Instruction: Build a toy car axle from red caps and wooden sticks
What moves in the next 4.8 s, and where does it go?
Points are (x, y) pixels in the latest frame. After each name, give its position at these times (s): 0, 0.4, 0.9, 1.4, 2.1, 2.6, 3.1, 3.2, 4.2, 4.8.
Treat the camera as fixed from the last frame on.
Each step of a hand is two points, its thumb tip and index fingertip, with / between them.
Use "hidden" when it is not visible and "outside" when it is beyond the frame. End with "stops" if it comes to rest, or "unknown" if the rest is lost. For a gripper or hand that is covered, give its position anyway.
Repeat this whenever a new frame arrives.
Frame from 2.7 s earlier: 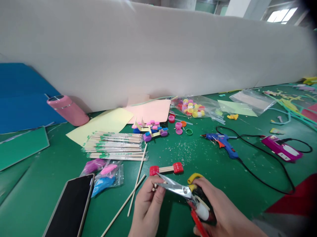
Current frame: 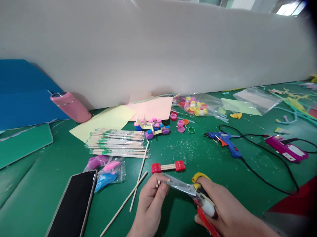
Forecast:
scissors with red and yellow handles: (197, 194) (197, 196) (195, 196) (196, 198) (209, 157) (214, 161) stops
short wooden stick: (158, 184) (159, 184) (158, 185) (158, 186) (161, 176) (170, 181) (174, 186) (174, 187) (162, 183) (162, 186)
left hand: (164, 184)/(170, 187) (165, 184)/(170, 188) (165, 184)/(171, 187) (166, 184)/(170, 190) (168, 173)/(172, 176) (178, 179)/(185, 181) (184, 187)/(193, 194) (183, 188)/(192, 196) (164, 185)/(166, 195) (164, 189)/(163, 198)
right hand: (199, 215)/(199, 198) (199, 218)/(201, 204) (197, 218)/(198, 202) (196, 219)/(200, 207) (209, 170)/(208, 158) (175, 195)/(169, 174) (176, 203)/(170, 181) (177, 208)/(170, 181) (159, 188)/(162, 187) (160, 192)/(163, 191)

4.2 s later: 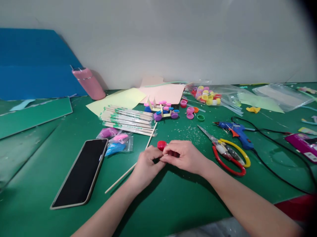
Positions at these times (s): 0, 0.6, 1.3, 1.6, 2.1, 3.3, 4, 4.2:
left hand: (168, 158)/(169, 167) (167, 163)/(166, 170) (166, 161)/(168, 165) (166, 159)/(166, 162) (164, 158)/(163, 161) (162, 159)/(165, 162) stops
right hand: (163, 159)/(166, 159) (163, 164)/(166, 164) (173, 148)/(167, 149) (170, 150)/(166, 148) (172, 148)/(168, 147) (161, 157)/(160, 158) stops

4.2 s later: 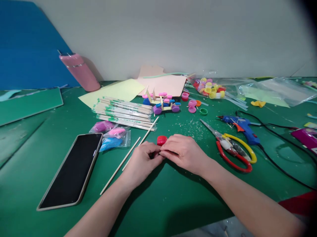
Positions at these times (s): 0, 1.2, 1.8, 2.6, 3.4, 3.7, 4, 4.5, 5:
short wooden stick: (159, 153) (161, 152) (160, 152) (167, 165) (158, 149) (173, 156) (184, 150) (178, 138) (172, 145)
left hand: (162, 154)/(166, 158) (163, 154)/(166, 158) (161, 154)/(165, 159) (173, 160)/(172, 172) (160, 149)/(162, 165) (178, 153)/(174, 171) (185, 151)/(181, 161) (181, 140)/(179, 147) (171, 144)/(173, 151)
right hand: (161, 153)/(160, 155) (169, 153)/(158, 150) (166, 156)/(157, 150) (164, 157)/(165, 162) (169, 157)/(170, 162) (174, 148)/(168, 155) (187, 140)/(186, 156) (211, 129)/(202, 130) (243, 134)/(245, 127)

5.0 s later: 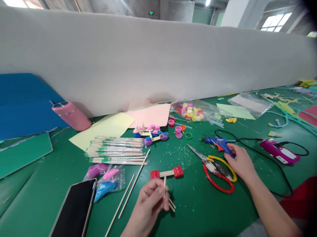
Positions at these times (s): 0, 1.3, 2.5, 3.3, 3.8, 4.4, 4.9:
blue hot glue gun: (221, 144) (183, 162) (185, 161) (196, 174) stops
short wooden stick: (165, 186) (175, 197) (168, 193) (157, 182) (158, 184) stops
left hand: (164, 186)/(166, 192) (178, 198)/(178, 204) (169, 190)/(167, 196) (157, 180)/(156, 187) (158, 181)/(157, 188) stops
right hand: (226, 153)/(226, 146) (176, 186)/(177, 184) (183, 178)/(183, 181) (197, 188)/(196, 191) (197, 191)/(190, 183) (198, 191)/(192, 187) (197, 189)/(193, 185)

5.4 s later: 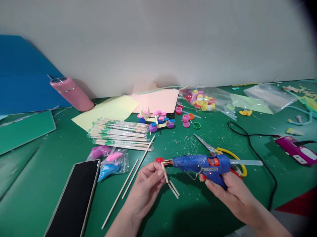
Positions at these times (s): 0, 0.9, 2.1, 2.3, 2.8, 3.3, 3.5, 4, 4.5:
blue hot glue gun: (205, 166) (206, 170) (208, 176) (209, 177) (210, 178) (218, 165) (233, 142) (233, 143) (234, 146)
right hand: (207, 181)/(200, 177) (209, 186)/(201, 178) (213, 191)/(206, 187) (213, 193)/(206, 189) (215, 196)/(207, 190) (218, 179)/(213, 174) (232, 155)/(230, 154) (234, 149)/(240, 145) (177, 184)/(174, 184)

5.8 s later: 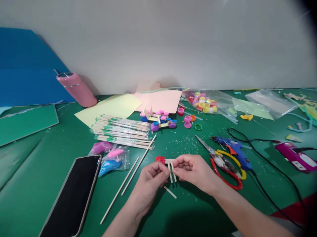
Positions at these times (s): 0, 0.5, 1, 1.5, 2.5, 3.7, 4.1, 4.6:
right hand: (172, 172)/(172, 169) (171, 172)/(172, 169) (172, 171)/(172, 170) (171, 172)/(171, 170) (172, 170)/(172, 171) (171, 170)/(174, 176) stops

